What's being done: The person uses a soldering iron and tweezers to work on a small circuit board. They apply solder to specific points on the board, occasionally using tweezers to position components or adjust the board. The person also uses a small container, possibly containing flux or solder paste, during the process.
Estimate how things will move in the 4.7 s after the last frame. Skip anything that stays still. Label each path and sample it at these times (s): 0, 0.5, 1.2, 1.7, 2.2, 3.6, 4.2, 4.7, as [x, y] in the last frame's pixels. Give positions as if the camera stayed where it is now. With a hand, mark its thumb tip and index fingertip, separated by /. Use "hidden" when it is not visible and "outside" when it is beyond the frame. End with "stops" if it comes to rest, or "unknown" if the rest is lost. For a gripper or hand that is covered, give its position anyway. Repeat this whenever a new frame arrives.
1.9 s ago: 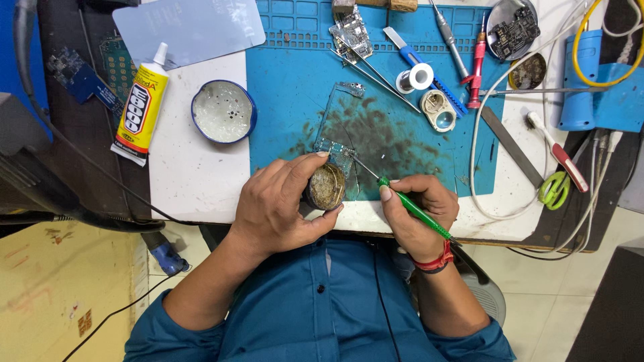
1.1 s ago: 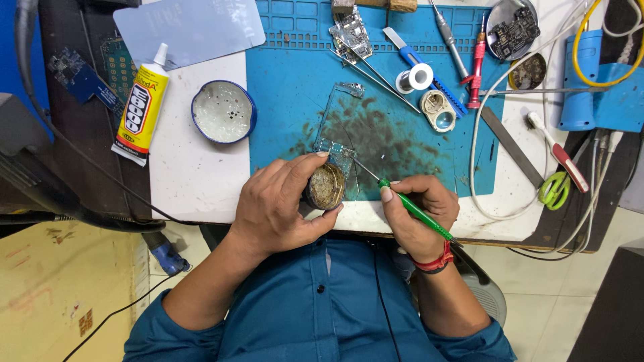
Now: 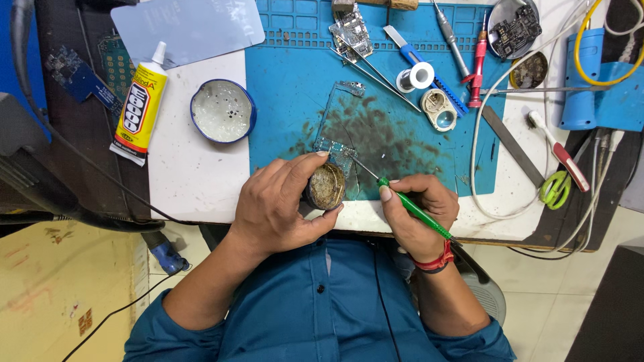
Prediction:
green-handled soldering iron: [406, 202] [405, 201] [404, 201] [404, 202] [404, 202] [354, 167] [402, 198] [382, 219]
round flux tin: [325, 187] [324, 187] [324, 187] [324, 186] [324, 186] [272, 176] [307, 174] [314, 173]
left hand: [337, 206]/[322, 154] [337, 207]/[322, 153] [337, 206]/[322, 154] [337, 205]/[322, 153] [337, 206]/[322, 152] [304, 198]/[255, 144] [320, 186]/[303, 145] [333, 188]/[311, 142]
right hand: [386, 188]/[395, 185] [387, 189]/[394, 185] [385, 189]/[393, 185] [385, 189]/[393, 186] [385, 190]/[393, 186] [336, 179]/[334, 142] [389, 195]/[400, 168] [364, 202]/[372, 200]

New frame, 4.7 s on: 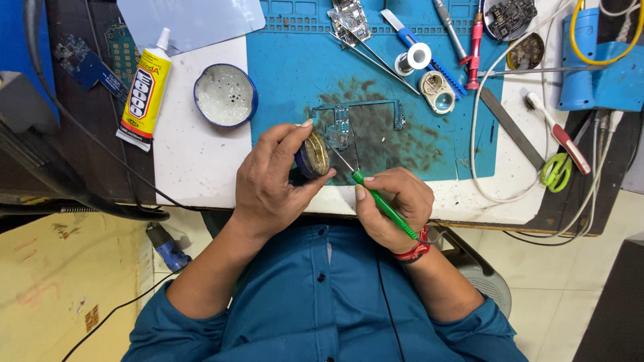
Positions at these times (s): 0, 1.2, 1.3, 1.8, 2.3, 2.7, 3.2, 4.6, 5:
green-handled soldering iron: [380, 201] [375, 198] [377, 200] [415, 198] [415, 188] [400, 192] stops
round flux tin: [312, 156] [316, 157] [315, 157] [308, 98] [284, 73] stops
blue tin lid with silvery inside: [225, 96] [225, 96] [225, 96] [210, 73] [201, 64] stops
left hand: [331, 171]/[308, 122] [336, 175]/[308, 123] [335, 175]/[307, 123] [329, 128]/[287, 67] [318, 147]/[304, 112] [324, 159]/[320, 147] stops
right hand: [362, 185]/[370, 182] [352, 185]/[361, 177] [357, 187]/[364, 179] [400, 191]/[408, 180] [401, 177]/[407, 168] [382, 183]/[386, 176] stops

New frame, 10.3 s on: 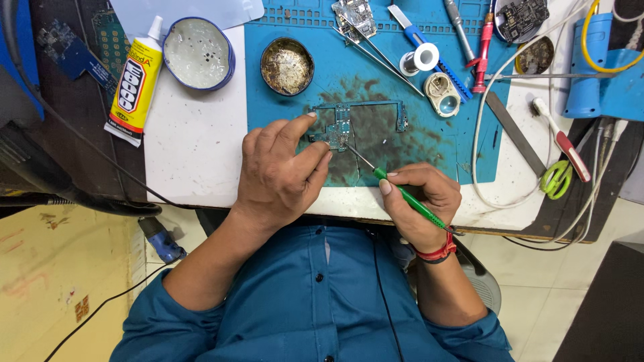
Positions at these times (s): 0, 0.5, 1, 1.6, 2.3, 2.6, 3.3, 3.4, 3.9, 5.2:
green-handled soldering iron: [404, 194] [404, 193] [412, 187] [380, 144] [486, 169] [499, 174] [481, 167] [482, 166] [471, 162] [465, 161]
metal tweezers: [379, 60] [379, 60] [379, 60] [379, 60] [403, 88] [348, 92] [155, 110] [154, 107] [174, 101] [171, 99]
left hand: [327, 158]/[322, 148] [327, 158]/[323, 148] [323, 157]/[314, 134] [323, 156]/[312, 142] [380, 82]/[383, 78] [336, 103]/[340, 86] [187, 97]/[173, 82] [188, 93]/[176, 80] [203, 87]/[193, 78] [200, 85]/[192, 75]
right hand: [386, 183]/[392, 177] [385, 184]/[391, 177] [393, 177]/[395, 161] [352, 151]/[370, 115] [449, 158]/[488, 140] [466, 169]/[503, 155] [453, 159]/[485, 146] [452, 159]/[484, 146] [445, 155]/[472, 143] [441, 153]/[463, 142]

